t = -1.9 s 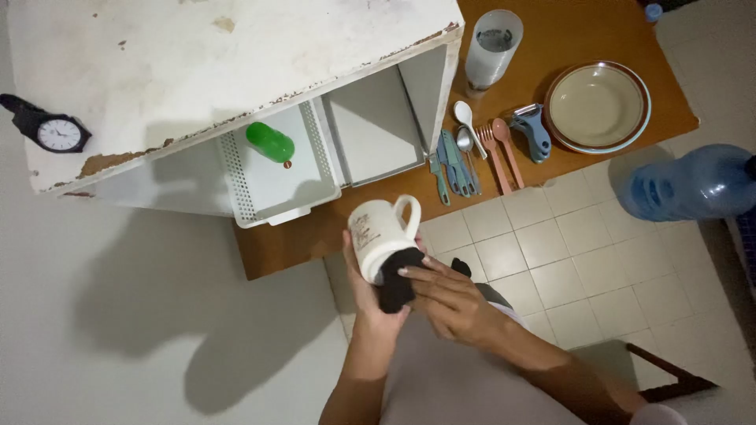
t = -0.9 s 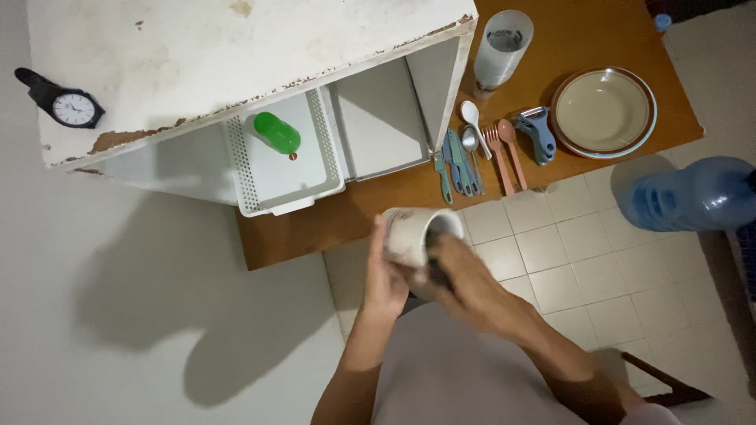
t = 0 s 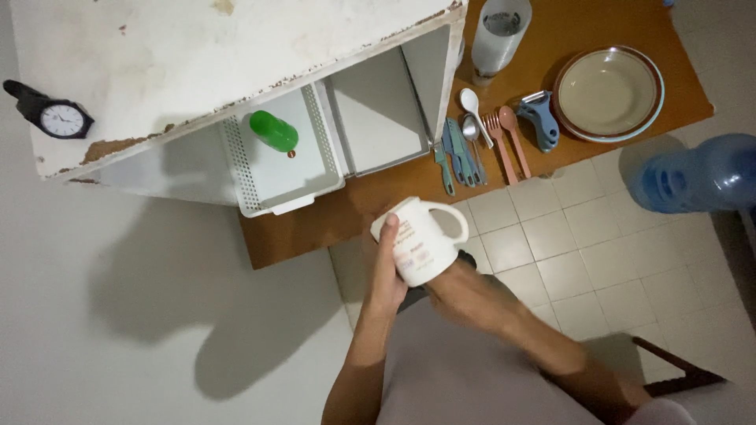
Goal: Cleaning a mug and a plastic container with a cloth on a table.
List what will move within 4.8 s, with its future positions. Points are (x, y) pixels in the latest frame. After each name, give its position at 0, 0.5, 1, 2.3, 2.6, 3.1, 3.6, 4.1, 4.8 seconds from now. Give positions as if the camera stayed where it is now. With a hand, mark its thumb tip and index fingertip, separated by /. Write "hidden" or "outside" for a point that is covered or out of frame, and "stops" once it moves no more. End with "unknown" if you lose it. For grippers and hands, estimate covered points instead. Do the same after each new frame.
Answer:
white printed mug: (416, 242) (432, 239) (441, 239) (444, 235) (402, 221) (426, 277) (389, 267) (353, 248) (345, 279)
black cloth: hidden hidden hidden (471, 276) (463, 262) (405, 225) (411, 241) (383, 241) (350, 247)
left hand: (392, 225)/(410, 216) (363, 227)/(406, 196) (420, 233)/(418, 196) (441, 231)/(426, 196) (393, 216)/(365, 185) (418, 257)/(407, 215) (363, 255)/(390, 234) (324, 242)/(350, 225) (323, 260)/(353, 254)
right hand: (432, 285)/(407, 269) (451, 277)/(428, 258) (453, 274)/(429, 251) (458, 267)/(442, 245) (489, 274)/(470, 251) (412, 223)/(409, 225) (407, 245)/(406, 231) (374, 260)/(377, 236) (343, 241)/(340, 239)

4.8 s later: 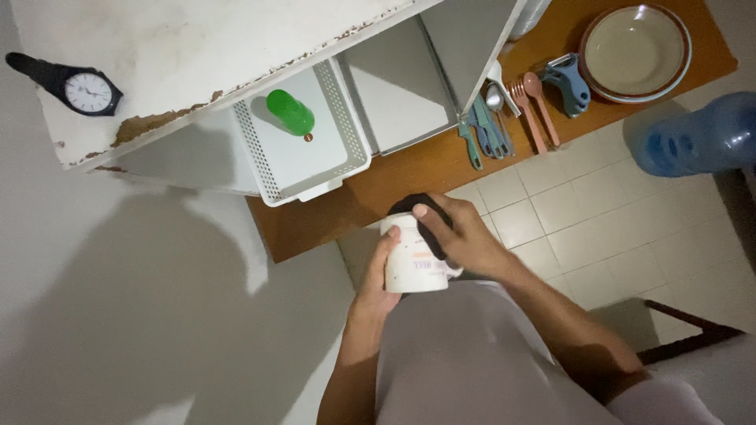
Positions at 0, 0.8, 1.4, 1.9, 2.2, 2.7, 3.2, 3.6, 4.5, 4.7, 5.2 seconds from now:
white printed mug: (415, 255) (392, 247) (418, 253) (475, 255) (465, 248) (443, 251) (419, 229) (385, 213) (335, 132) (338, 139) (342, 143)
black cloth: (425, 218) (413, 227) (431, 220) (508, 222) (488, 209) (444, 154) (451, 157) stops
white perforated plastic basket: (304, 136) (304, 136) (304, 136) (304, 136) (304, 136) (304, 136) (304, 136) (304, 136) (318, 159) stops
left hand: (391, 236)/(418, 228) (383, 242)/(401, 227) (392, 229)/(428, 218) (462, 221)/(490, 217) (451, 224)/(481, 215) (422, 239)/(441, 228) (386, 218)/(405, 207) (345, 196)/(369, 189) (334, 180)/(341, 178) stops
right hand: (419, 211)/(408, 212) (422, 255)/(419, 230) (452, 235)/(447, 232) (504, 219)/(519, 231) (510, 202)/(502, 198) (448, 164)/(445, 145) (449, 188)/(437, 181) (397, 216)/(401, 199) (332, 127)/(351, 143) (338, 134)/(354, 148) (341, 155)/(353, 151)

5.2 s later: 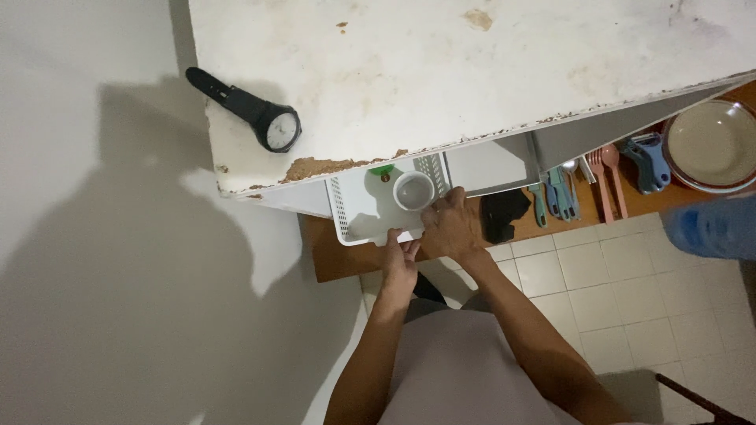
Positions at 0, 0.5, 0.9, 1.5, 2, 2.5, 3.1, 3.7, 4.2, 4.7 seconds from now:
white printed mug: (413, 191) (421, 190) (421, 191) (431, 195) stops
clear plastic cup: (622, 83) (622, 83) (622, 83) (622, 83) (622, 83) (622, 83) (629, 82) (744, 67) (545, 259) (473, 293)
white perforated plastic basket: (385, 202) (385, 202) (387, 203) (416, 194) stops
left hand: (399, 230)/(400, 225) (397, 229)/(402, 227) (397, 231)/(401, 230) (418, 252)/(422, 245) (541, 243)/(543, 241) (678, 121)/(633, 123) (674, 82)/(637, 79) (672, 108)/(640, 128) (594, 263)/(544, 241) (516, 300)/(468, 273)
right hand: (425, 212)/(434, 209) (434, 212)/(444, 212) (437, 218)/(446, 206) (466, 235)/(465, 223) (556, 223)/(556, 216) (737, 97)/(744, 81) (692, 97)/(690, 74) outside (624, 261)/(613, 262) (494, 237)/(503, 216)

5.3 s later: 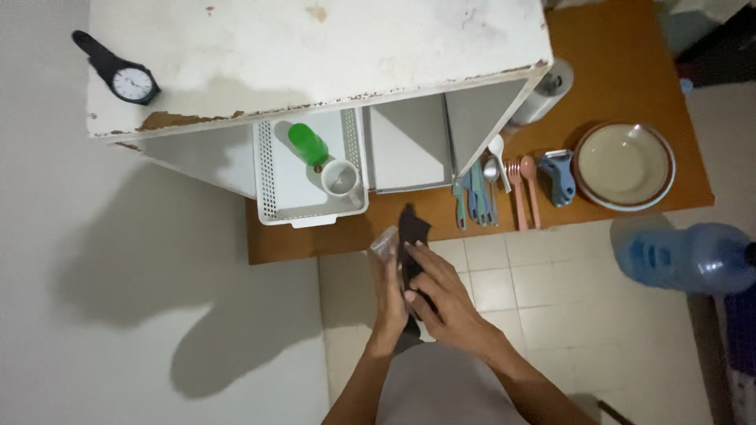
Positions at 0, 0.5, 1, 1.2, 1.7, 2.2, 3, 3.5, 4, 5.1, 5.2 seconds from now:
black cloth: (412, 242) (433, 253) (416, 248) (381, 240) (374, 252) (391, 247) (421, 260) (428, 255) (434, 261) (466, 236) (428, 249)
clear plastic cup: (387, 254) (405, 262) (404, 297) (349, 247) (340, 231) (365, 241) (388, 263) (414, 280) (398, 267) (380, 233) (382, 230)
left hand: (391, 253)/(392, 234) (402, 264)/(384, 248) (391, 249)/(404, 240) (331, 227)/(363, 217) (327, 227)/(331, 194) (337, 225)/(365, 228) (370, 253)/(390, 232) (405, 270)/(418, 250) (376, 259)/(395, 231) (347, 223)/(385, 221) (359, 223)/(395, 219)
right hand: (413, 288)/(415, 284) (435, 299)/(434, 281) (410, 237)/(410, 218) (356, 279)/(341, 248) (345, 244)/(368, 207) (356, 255)/(373, 214) (413, 268)/(408, 245) (421, 262)/(419, 229) (437, 272)/(420, 253) (469, 250)/(470, 226) (441, 269)/(440, 257)

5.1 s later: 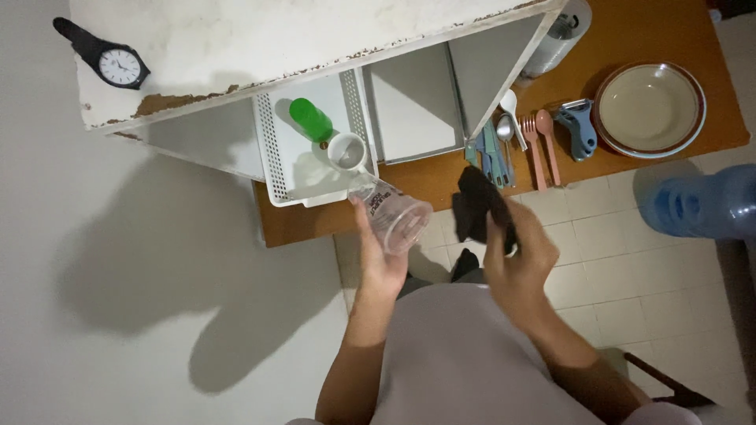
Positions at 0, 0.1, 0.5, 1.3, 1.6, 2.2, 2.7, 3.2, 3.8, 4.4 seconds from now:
black cloth: (480, 210) (441, 226) (415, 216) (430, 203) (436, 209) (437, 200) (428, 205) (432, 219) (454, 224) (486, 195)
clear plastic cup: (390, 214) (393, 210) (417, 214) (433, 211) (445, 209) (447, 201) (446, 218) (435, 208) (402, 196) (457, 263)
left hand: (355, 206)/(395, 201) (368, 205)/(405, 197) (399, 213)/(422, 190) (409, 218)/(390, 183) (404, 210)/(419, 200) (405, 211)/(408, 192) (404, 211)/(423, 201) (407, 217)/(422, 195) (408, 213)/(372, 187) (458, 233)/(466, 232)
right hand: (485, 226)/(486, 200) (458, 247)/(455, 235) (428, 253)/(415, 227) (448, 245)/(419, 227) (448, 258)/(439, 216) (460, 241)/(431, 229) (447, 252)/(431, 215) (457, 250)/(446, 225) (480, 250)/(469, 219) (489, 192)/(479, 197)

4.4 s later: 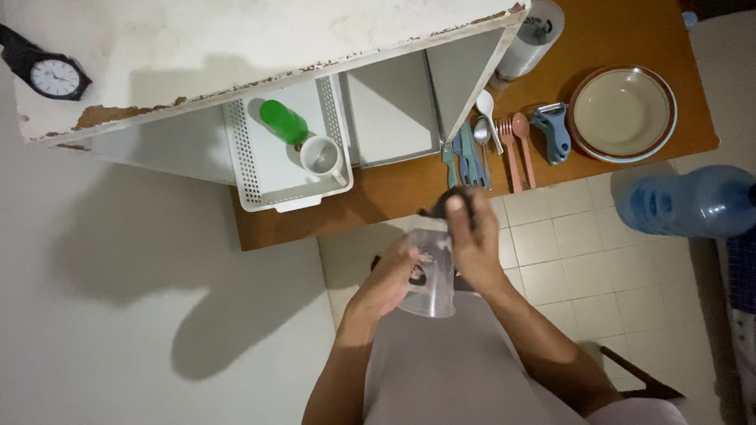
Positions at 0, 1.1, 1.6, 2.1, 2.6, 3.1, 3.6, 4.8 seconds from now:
black cloth: (452, 205) (440, 206) (410, 160) (417, 169) stops
clear plastic cup: (426, 273) (448, 251) (384, 241) (298, 196) (249, 160) (236, 153) (236, 149) (257, 127)
white perforated plastic basket: (287, 145) (287, 145) (287, 145) (287, 145) (281, 156) (278, 163) (280, 163) (282, 145)
left hand: (426, 243)/(437, 241) (442, 229)/(451, 238) (379, 229)/(376, 226) (331, 216)/(291, 182) (276, 188)/(287, 182) (277, 193)/(281, 189) (285, 200)/(290, 197) (402, 193)/(417, 196)
right hand: (452, 203)/(444, 208) (456, 201)/(441, 202) (398, 179)/(405, 156) (302, 217)/(308, 169) (257, 180)/(276, 144) (241, 166)/(256, 138) (242, 166)/(259, 134) (425, 174)/(426, 164)

